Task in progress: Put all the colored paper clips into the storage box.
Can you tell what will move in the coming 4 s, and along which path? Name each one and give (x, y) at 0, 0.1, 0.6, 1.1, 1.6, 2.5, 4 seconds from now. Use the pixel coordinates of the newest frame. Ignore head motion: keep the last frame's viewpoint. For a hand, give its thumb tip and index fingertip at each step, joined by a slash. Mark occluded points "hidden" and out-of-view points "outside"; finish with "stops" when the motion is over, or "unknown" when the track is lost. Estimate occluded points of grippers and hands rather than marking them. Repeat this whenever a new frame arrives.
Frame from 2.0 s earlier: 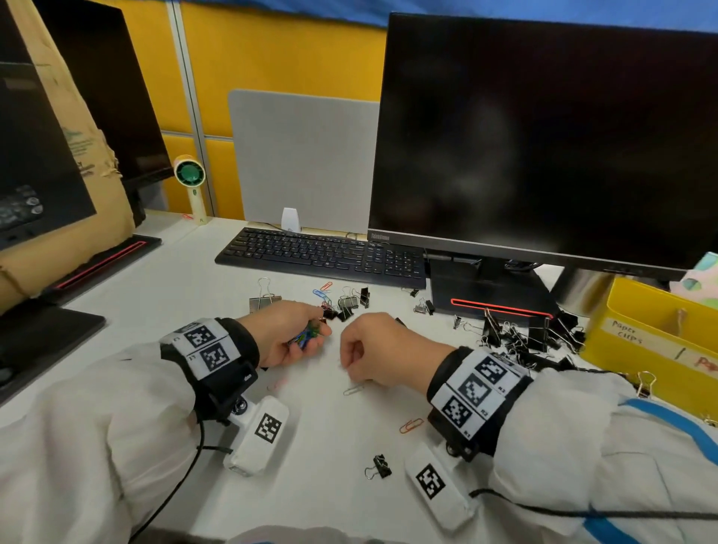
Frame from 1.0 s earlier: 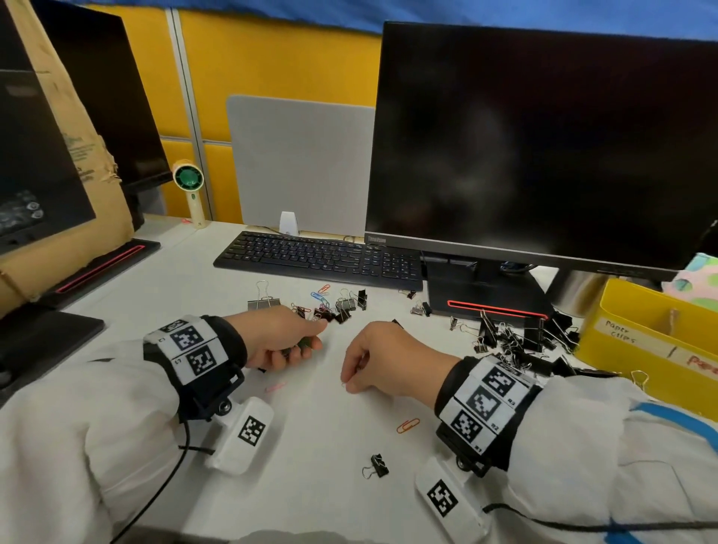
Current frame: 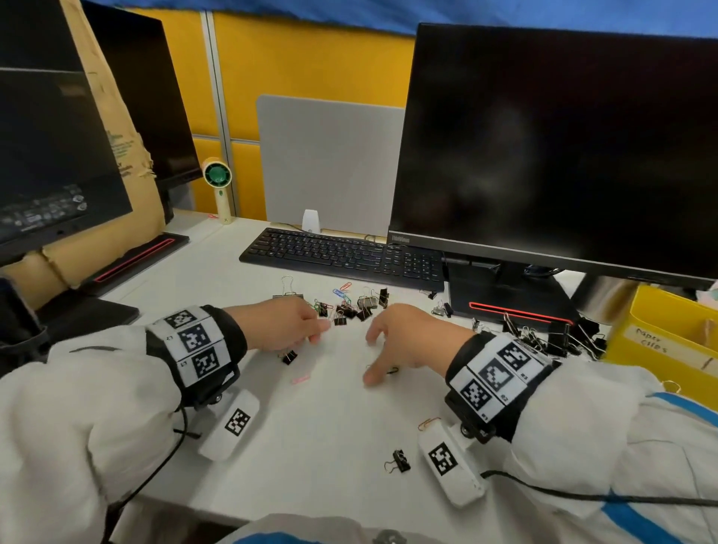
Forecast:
first bunch of colored paper clips: hidden hidden hidden (346, 347) (346, 336) hidden (382, 328)
left hand: (330, 322)/(311, 343) (329, 356)/(298, 357) (315, 372)/(301, 371) (365, 324)/(368, 341) (378, 306)/(370, 327) (356, 371)/(343, 366) (393, 300)/(402, 318)
right hand: (364, 378)/(370, 341) (374, 383)/(371, 350) (377, 373)/(370, 365) (356, 330)/(354, 323) (429, 433)/(420, 404) (382, 333)/(371, 331) (399, 310)/(402, 301)

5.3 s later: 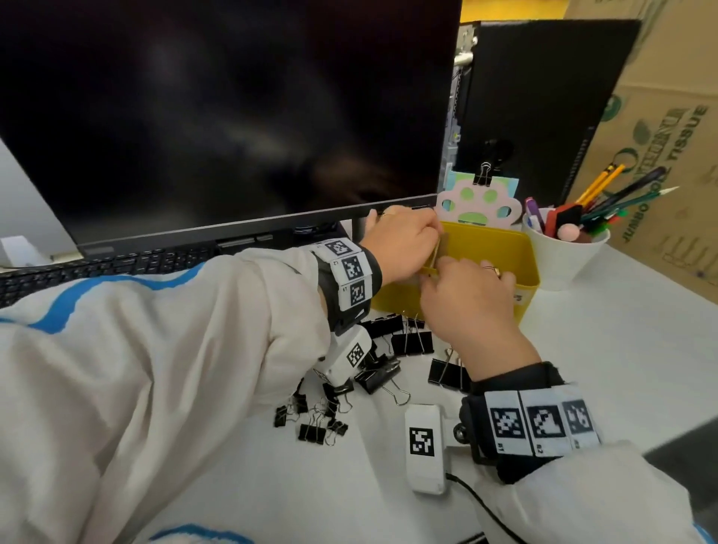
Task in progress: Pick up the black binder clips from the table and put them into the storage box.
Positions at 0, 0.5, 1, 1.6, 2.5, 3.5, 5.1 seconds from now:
yellow storage box: (477, 260) (450, 258) stops
left hand: (425, 229)/(444, 237) (298, 224)/(315, 229) outside (20, 426)/(23, 400) outside (98, 354)/(107, 336) outside
right hand: (429, 268)/(435, 282) (303, 276)/(307, 278) (169, 375)/(190, 338) (184, 363)/(167, 358) (101, 415)/(118, 408) outside (133, 334)/(142, 330)

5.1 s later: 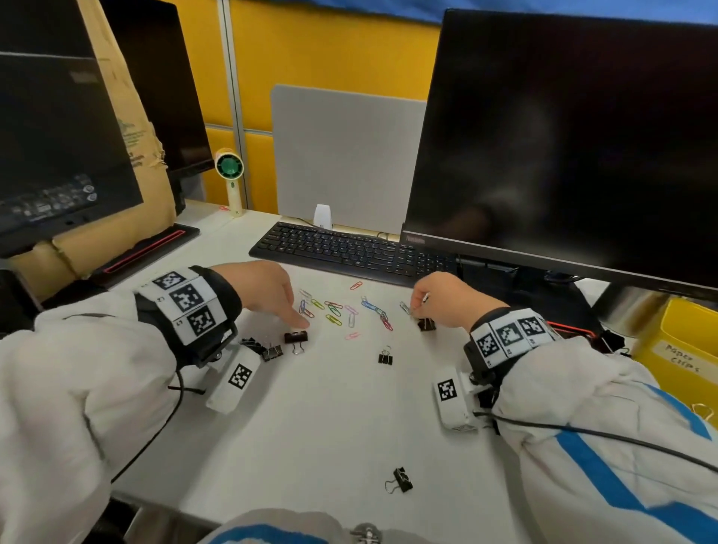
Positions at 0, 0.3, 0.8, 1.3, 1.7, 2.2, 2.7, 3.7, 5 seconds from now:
second bunch of colored paper clips: (343, 312) (343, 312) (343, 312) (348, 313) (363, 318) (355, 323) (356, 322) (357, 308) (319, 300)
small cluster of black binder clips: (269, 348) (275, 349) (336, 369) (348, 373) stops
left hand: (312, 322)/(289, 305) (273, 371)/(254, 337) (346, 357)/(324, 347) (337, 343)/(327, 294) (371, 356)/(382, 334) (311, 327)/(304, 283) (342, 339)/(343, 307) (348, 309)/(352, 308) (321, 285)/(326, 287)
right hand: (416, 310)/(415, 308) (415, 306)/(410, 307) (449, 310)/(457, 310) (386, 312)/(381, 314) (381, 279)/(366, 279) (374, 303)/(356, 303) (384, 325)/(379, 315) (351, 322)/(358, 314) (355, 325)/(357, 313)

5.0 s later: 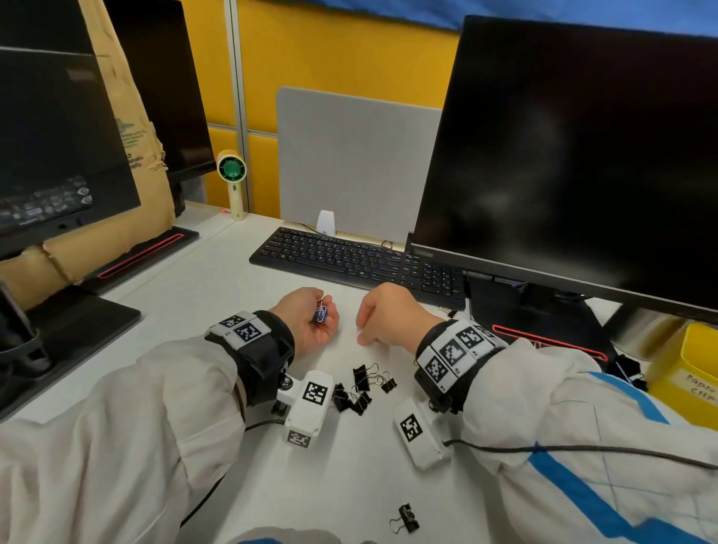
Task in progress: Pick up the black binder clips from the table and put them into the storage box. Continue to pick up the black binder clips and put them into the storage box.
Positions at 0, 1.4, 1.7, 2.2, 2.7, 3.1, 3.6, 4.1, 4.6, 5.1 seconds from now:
second bunch of colored paper clips: (321, 313) (361, 339) (378, 340) (484, 337) hidden hidden hidden hidden hidden hidden
yellow storage box: (687, 378) (687, 378) (687, 378) (687, 378) outside outside outside outside outside outside
bunch of black binder clips: hidden hidden hidden hidden hidden hidden hidden (624, 426) (617, 439) (584, 424)
left hand: (324, 297)/(329, 300) (371, 318)/(372, 320) (386, 323)/(399, 330) (491, 309)/(508, 331) (688, 296)/(698, 326) outside outside (648, 457)/(630, 383) (628, 533)/(624, 409) (603, 402)/(593, 388)
right hand: (359, 341)/(361, 328) (421, 371)/(412, 362) (430, 364)/(415, 368) (514, 319)/(514, 312) outside outside outside outside (618, 456)/(652, 425) outside

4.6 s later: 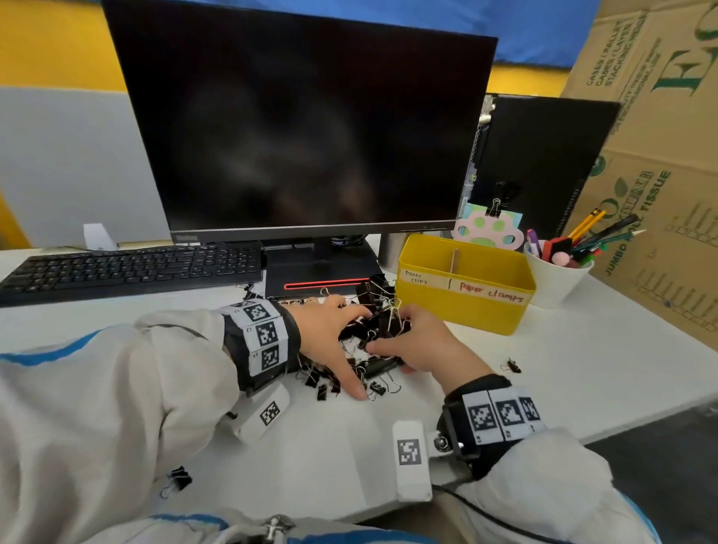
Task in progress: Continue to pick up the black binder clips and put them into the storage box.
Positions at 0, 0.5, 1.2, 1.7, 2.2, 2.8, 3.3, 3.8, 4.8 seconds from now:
bunch of black binder clips: (361, 334) (343, 333) (343, 333) (343, 333) (343, 333) (294, 336) (256, 350) (270, 335) (299, 325)
left hand: (363, 395)/(372, 311) (348, 311)/(343, 304) (302, 274)/(310, 277) (275, 307)/(275, 314) (302, 302)/(286, 284) (297, 366)/(303, 315) (242, 320)/(245, 305) (132, 435)/(190, 369) (292, 343)/(302, 316)
right hand: (364, 346)/(392, 315) (438, 314)/(437, 308) (403, 339)/(397, 327) (366, 287)/(354, 262) (359, 269)/(337, 257) (361, 298)/(358, 305) (226, 362)/(216, 340) (190, 491)/(166, 474) (313, 359)/(305, 337)

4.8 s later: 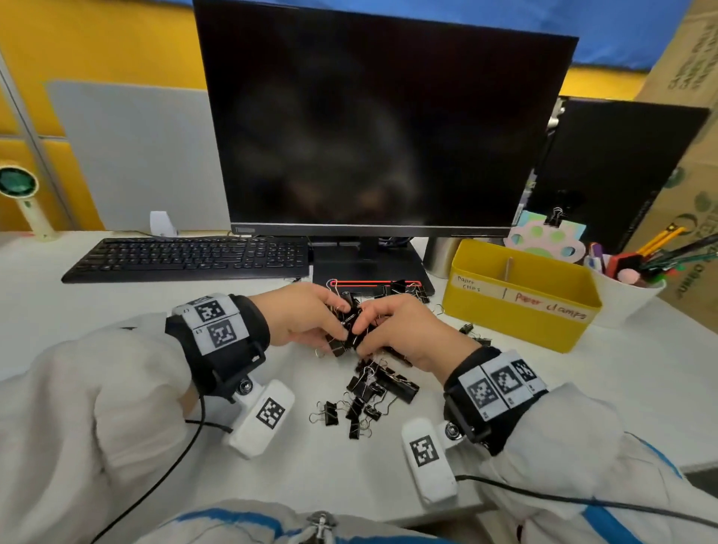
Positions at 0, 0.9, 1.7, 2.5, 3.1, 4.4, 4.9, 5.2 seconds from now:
bunch of black binder clips: (349, 323) (548, 244) hidden hidden hidden hidden hidden hidden
bunch of black binder clips: (405, 330) (405, 330) (405, 330) (419, 334) (460, 293) hidden hidden hidden
bunch of black binder clips: hidden hidden (419, 291) (419, 291) (419, 291) (419, 291) (421, 312) (429, 318)
left hand: (341, 340)/(350, 314) (543, 242)/(544, 225) (489, 267)/(491, 258) (415, 360)/(418, 312) (456, 303)/(462, 283) (426, 264)/(425, 261) (422, 347)/(431, 291) (428, 341)/(439, 312)
right hand: (361, 357)/(355, 335) (555, 262)/(563, 235) (535, 278)/(526, 275) (431, 360)/(430, 318) (472, 294)/(470, 272) (484, 307)/(479, 296) (427, 351)/(447, 313) (432, 352)/(434, 322)

